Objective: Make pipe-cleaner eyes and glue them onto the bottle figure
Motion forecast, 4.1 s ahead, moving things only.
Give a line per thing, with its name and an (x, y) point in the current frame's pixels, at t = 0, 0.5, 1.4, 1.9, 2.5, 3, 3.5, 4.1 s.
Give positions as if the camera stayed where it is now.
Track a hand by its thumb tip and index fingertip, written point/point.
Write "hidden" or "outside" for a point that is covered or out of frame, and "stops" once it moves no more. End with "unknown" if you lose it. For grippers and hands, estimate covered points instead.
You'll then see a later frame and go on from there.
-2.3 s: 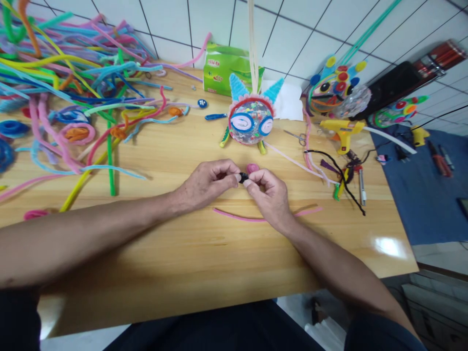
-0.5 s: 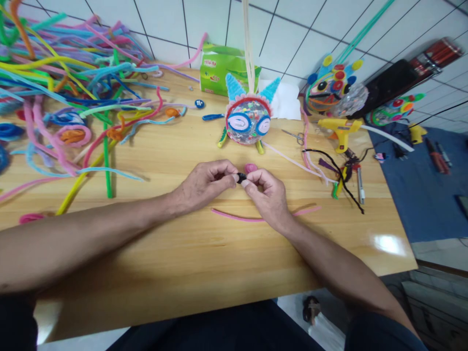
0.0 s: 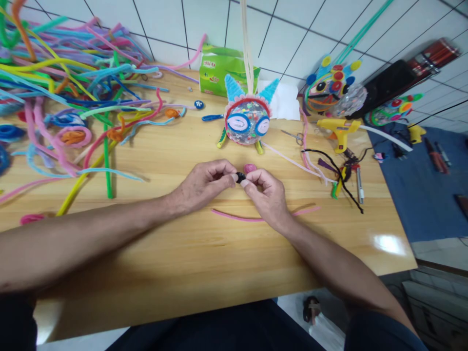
black pipe-cleaner coil: (241, 177) (232, 153) (235, 149) (235, 149) (231, 145) (257, 166) (254, 182) (254, 182)
left hand: (236, 177)/(233, 182) (230, 151)/(226, 154) (235, 149)/(230, 152) (234, 149)/(230, 151) (226, 143)/(224, 148) (256, 166)/(249, 171) (253, 181)/(247, 189) (254, 184)/(245, 190)
right hand: (242, 182)/(246, 186) (258, 146)/(269, 125) (254, 146)/(260, 125) (254, 146)/(261, 123) (261, 140)/(274, 120) (265, 173)/(263, 168) (256, 185)/(256, 191) (257, 185)/(260, 192)

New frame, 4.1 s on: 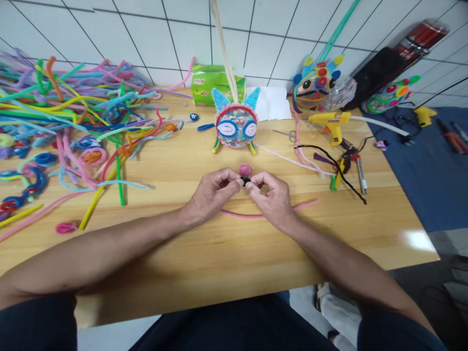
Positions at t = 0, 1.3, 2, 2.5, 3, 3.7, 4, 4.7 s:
left hand: (245, 183)/(238, 189) (242, 190)/(245, 192) (239, 188)/(246, 188) (240, 188)/(246, 190) (241, 189)/(246, 192) (241, 190)/(246, 193) (241, 190)/(247, 193) (242, 192)/(245, 197)

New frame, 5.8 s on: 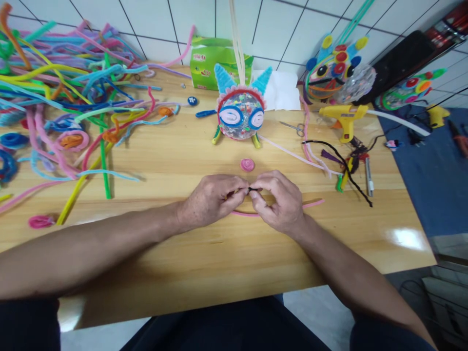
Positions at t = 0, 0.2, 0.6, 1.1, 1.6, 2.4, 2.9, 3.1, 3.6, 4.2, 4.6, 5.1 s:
black pipe-cleaner coil: (252, 189) (250, 189) (249, 183) (250, 184) (249, 182) (249, 183) (258, 178) stops
yellow hot glue gun: (345, 114) (345, 114) (345, 114) (345, 114) (345, 114) (345, 114) (345, 114) (345, 114) (345, 114) (386, 96) (312, 143) (296, 154)
left hand: (245, 190)/(248, 197) (245, 191)/(247, 198) (244, 186)/(244, 193) (246, 187)/(244, 196) (247, 183)/(241, 191) (252, 188)/(248, 185) (239, 174)/(243, 171) (238, 179)/(246, 174) (235, 187)/(252, 171) (239, 191)/(251, 172) stops
right hand: (254, 191)/(251, 191) (255, 189)/(252, 194) (256, 186)/(252, 177) (254, 187)/(248, 179) (248, 190)/(245, 176) (246, 188)/(242, 181) (272, 177)/(264, 166) (330, 152)/(325, 162) (343, 142)/(360, 131) (365, 121)/(377, 117) (289, 158)/(307, 155) (290, 163)/(298, 162)

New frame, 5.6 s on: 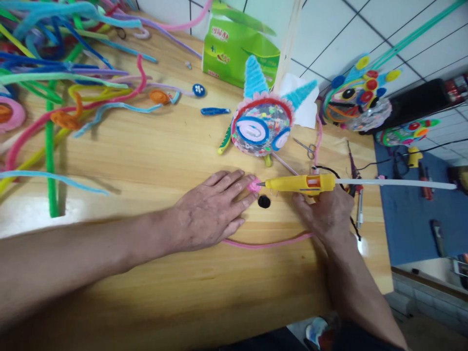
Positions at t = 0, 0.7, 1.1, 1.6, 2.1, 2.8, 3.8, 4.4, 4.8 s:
black pipe-cleaner coil: (264, 202) (264, 202) (264, 202) (264, 202) (264, 202) (264, 202) (265, 202) (261, 187) (261, 200)
yellow hot glue gun: (305, 184) (304, 185) (304, 185) (304, 185) (318, 182) outside (362, 155) stops
left hand: (243, 219)/(257, 193) (243, 217)/(256, 193) (243, 218)/(256, 193) (243, 218)/(256, 193) (243, 216)/(256, 193) (243, 213)/(256, 192) (242, 213)/(255, 192) (242, 213)/(255, 192) (253, 206)/(250, 194)
right hand: (297, 188)/(303, 186) (298, 190)/(302, 186) (298, 190)/(301, 187) (298, 190)/(303, 187) (303, 187)/(308, 191) (448, 133)/outside (265, 211)/(264, 200) (263, 192)/(263, 186) (260, 206)/(258, 197)

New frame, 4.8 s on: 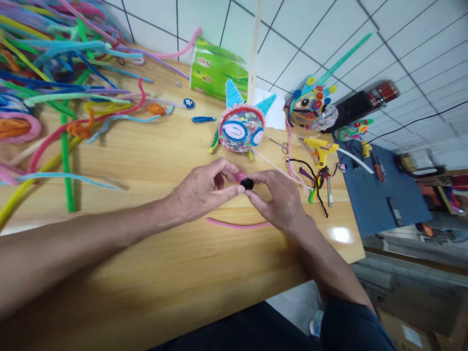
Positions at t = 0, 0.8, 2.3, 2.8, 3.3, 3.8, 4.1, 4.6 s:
black pipe-cleaner coil: (247, 183) (246, 187) (246, 192) (245, 193) (244, 192) stops
left hand: (242, 187)/(239, 181) (245, 194)/(243, 184) (249, 194)/(241, 190) (247, 196)/(237, 191) (247, 194)/(235, 194) (246, 197)/(238, 194) stops
right hand: (247, 189)/(245, 181) (243, 195)/(247, 194) (247, 192)/(248, 192) (244, 197)/(244, 192) (242, 198)/(241, 190) (243, 195)/(243, 191) stops

